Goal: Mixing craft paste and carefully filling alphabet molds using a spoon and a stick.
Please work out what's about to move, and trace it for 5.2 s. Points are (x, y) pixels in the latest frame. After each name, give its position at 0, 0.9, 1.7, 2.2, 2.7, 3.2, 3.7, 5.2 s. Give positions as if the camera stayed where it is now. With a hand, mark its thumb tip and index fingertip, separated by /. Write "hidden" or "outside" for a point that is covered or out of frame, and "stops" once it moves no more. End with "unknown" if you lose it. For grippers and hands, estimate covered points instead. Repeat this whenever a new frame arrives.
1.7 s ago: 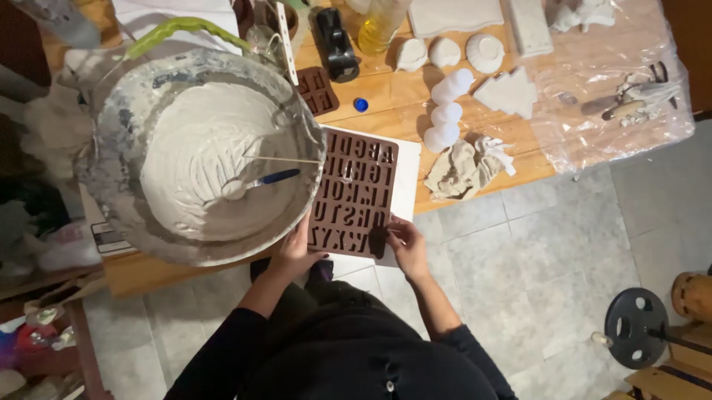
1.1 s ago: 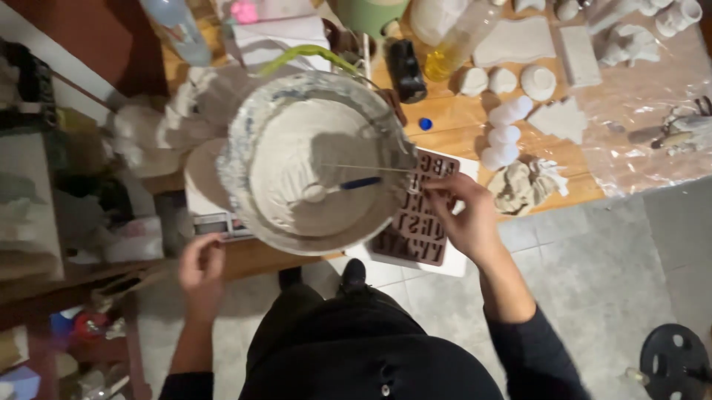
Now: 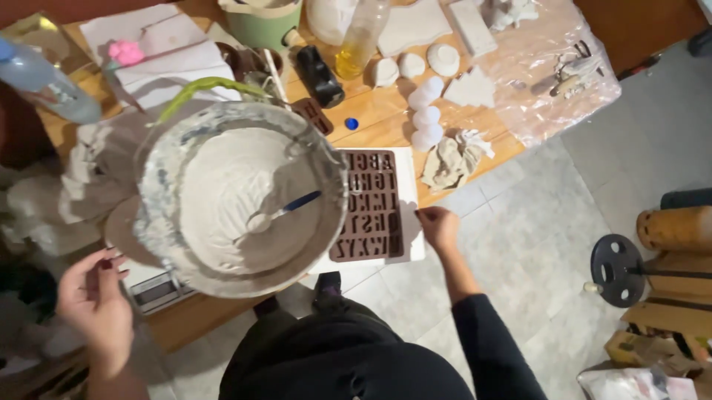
paste bucket with green handle: (241, 198) (241, 198) (217, 224) (234, 220) (210, 222) (220, 218) (221, 210) (231, 222)
blue-handled spoon: (283, 211) (283, 211) (252, 209) (240, 228) (251, 200) (260, 232) (290, 222) (270, 185)
thin wooden stick: (348, 172) (422, 152) (395, 153) stops
left hand: (106, 263)/(105, 258) (112, 299)/(106, 290) (136, 207)/(143, 173) (159, 191)/(158, 153) (167, 204)/(162, 166) (184, 210)/(179, 174) (185, 205)/(176, 167) (176, 209)/(173, 170)
right hand: (419, 211)/(423, 210) (430, 155)/(430, 150) (265, 218)/(263, 207) (249, 231)/(249, 226) (269, 212)/(267, 203) (275, 248)/(268, 236) (312, 233)/(307, 220) (289, 208)/(281, 195)

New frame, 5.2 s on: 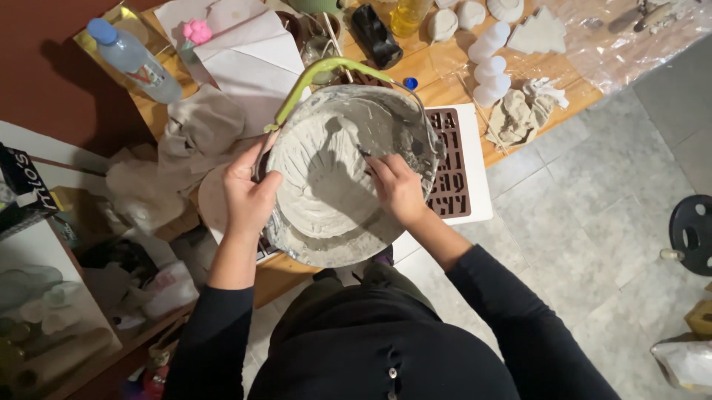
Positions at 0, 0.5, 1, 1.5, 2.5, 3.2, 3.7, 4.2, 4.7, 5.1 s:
paste bucket with green handle: (348, 174) (349, 174) (342, 176) (346, 179) (346, 175) (360, 171) stops
blue-handled spoon: (359, 149) (362, 183) (356, 194) (362, 163) (369, 152) (338, 147) (337, 148) (340, 174) (341, 147) (353, 169)
left hand: (278, 170)/(276, 133) (283, 168)/(281, 130) (274, 169)/(272, 132) (277, 171)/(276, 133) (277, 164)/(278, 125) (294, 163)/(295, 124) (297, 161)/(299, 125) (286, 160)/(291, 124) (292, 161)/(296, 126) (294, 159)/(296, 126)
right hand: (371, 175)/(366, 161) (370, 199)/(368, 188) (371, 209)/(367, 197) (376, 191)/(371, 178) (380, 169)/(379, 158) (344, 166)/(344, 154) (341, 170)/(341, 156) (361, 193)/(346, 181) (361, 183)/(350, 173) (368, 185)/(352, 171)

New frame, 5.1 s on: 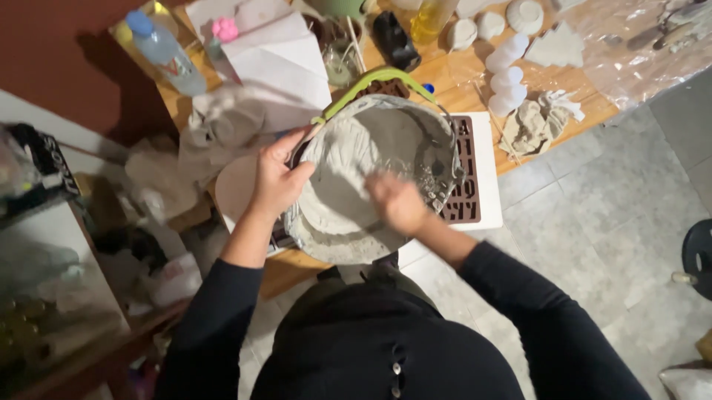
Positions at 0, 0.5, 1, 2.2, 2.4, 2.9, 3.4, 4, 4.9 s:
paste bucket with green handle: (372, 178) (371, 177) (372, 177) (373, 176) (372, 175) (371, 170) (372, 166) (341, 152) (346, 153)
blue-handled spoon: (365, 173) (355, 204) (362, 204) (381, 185) (379, 183) (383, 186) (371, 196) (381, 202) (513, 156)
left hand: (309, 160)/(314, 128) (309, 161)/(314, 127) (312, 162)/(318, 127) (318, 165)/(321, 131) (313, 161)/(315, 125) (311, 159)/(312, 123) (313, 159)/(310, 121) (268, 154)/(265, 116) (287, 154)/(282, 114)
right hand: (379, 189)/(364, 175) (372, 215)/(359, 200) (378, 219)/(369, 208) (392, 188)/(387, 179) (403, 199)/(384, 185) (399, 193)/(397, 187) (402, 193)/(393, 198) (423, 213)/(415, 214) (543, 173)/(533, 173)

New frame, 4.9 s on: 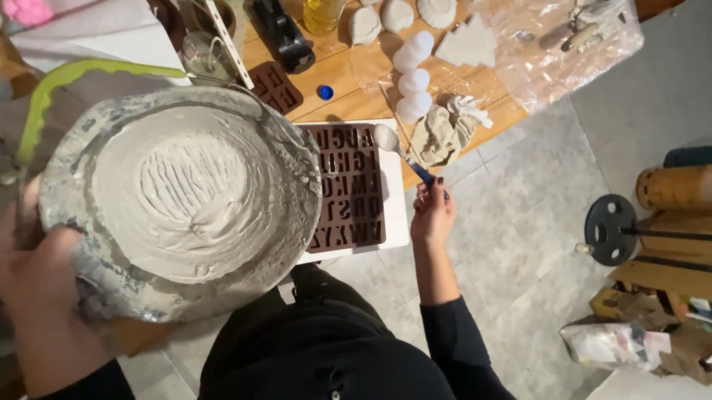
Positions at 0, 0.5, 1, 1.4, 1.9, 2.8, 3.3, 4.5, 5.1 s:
paste bucket with green handle: (180, 203) (175, 202) (176, 206) (182, 206) (185, 207) (199, 205) (193, 234) (105, 194) (118, 190)
blue-handled spoon: (409, 162) (390, 156) (383, 164) (381, 165) (381, 160) (438, 171) (238, 234) (231, 250) (213, 263)
left hand: (75, 228)/(56, 172) (68, 238)/(49, 213) (72, 239)/(43, 187) (77, 239)/(52, 188) (74, 238)/(51, 187) (89, 235)/(70, 192) (94, 266)/(71, 223) outside (5, 244)/outside
right hand: (440, 180)/(431, 180) (406, 172)/(404, 164) (391, 178)/(389, 170) (391, 178)/(390, 169) (391, 179)/(390, 171) (470, 188)/(462, 190) (251, 237)/(251, 229) (283, 257)/(265, 253) (270, 267)/(251, 265)

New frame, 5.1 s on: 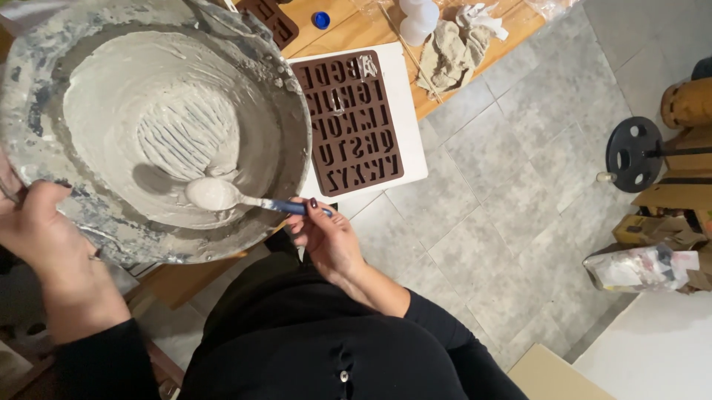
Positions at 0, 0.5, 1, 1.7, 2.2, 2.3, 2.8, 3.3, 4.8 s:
paste bucket with green handle: (157, 128) (154, 128) (154, 130) (151, 138) (151, 143) (152, 144) (152, 147) (149, 144) (154, 149)
blue-handled spoon: (259, 202) (248, 209) (248, 208) (399, 161) (394, 150) (393, 150) (390, 151) (397, 148) (388, 154)
left hand: (60, 186)/(22, 128) (54, 189)/(25, 155) (58, 190)/(32, 159) (57, 195)/(10, 141) (55, 196)/(12, 131) stops
right hand: (315, 203)/(296, 202) (305, 209)/(284, 206) (305, 207)/(284, 205) (440, 183)/(423, 175) (418, 169)/(411, 159) (414, 169)/(410, 159) (407, 166)/(403, 157) (416, 168)/(412, 158) (399, 172)/(397, 162)

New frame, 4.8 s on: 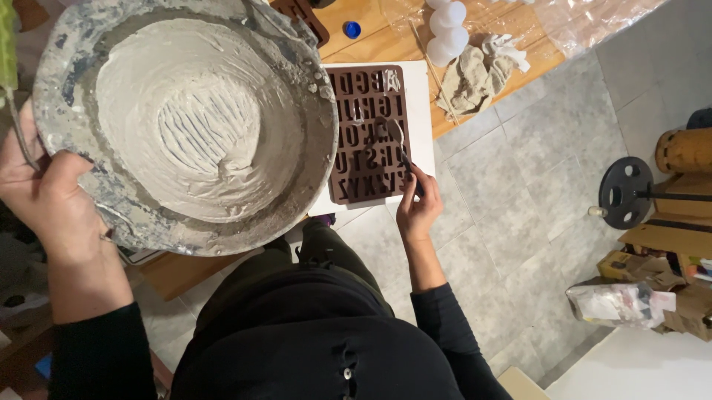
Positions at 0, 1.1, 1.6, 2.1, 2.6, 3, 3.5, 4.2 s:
paste bucket with green handle: (186, 120) (187, 122) (187, 121) (187, 120) (187, 121) (189, 121) (210, 120) (239, 144)
blue-handled spoon: (404, 157) (404, 157) (406, 158) (405, 159) (421, 159) (423, 164) (322, 161) (259, 172)
left hand: (82, 157)/(50, 85) (81, 155)/(50, 88) (85, 150)/(51, 89) (83, 151)/(52, 90) (82, 153)/(49, 90) (86, 152)/(52, 91) (98, 154)/(65, 104) (155, 191)/(130, 156)
right hand: (413, 175)/(412, 166) (412, 177)/(412, 168) (412, 177)/(412, 168) (413, 178)/(413, 170) (446, 179)/(437, 170) (443, 185)/(434, 183) (370, 173)/(355, 164) (301, 170)/(287, 174)

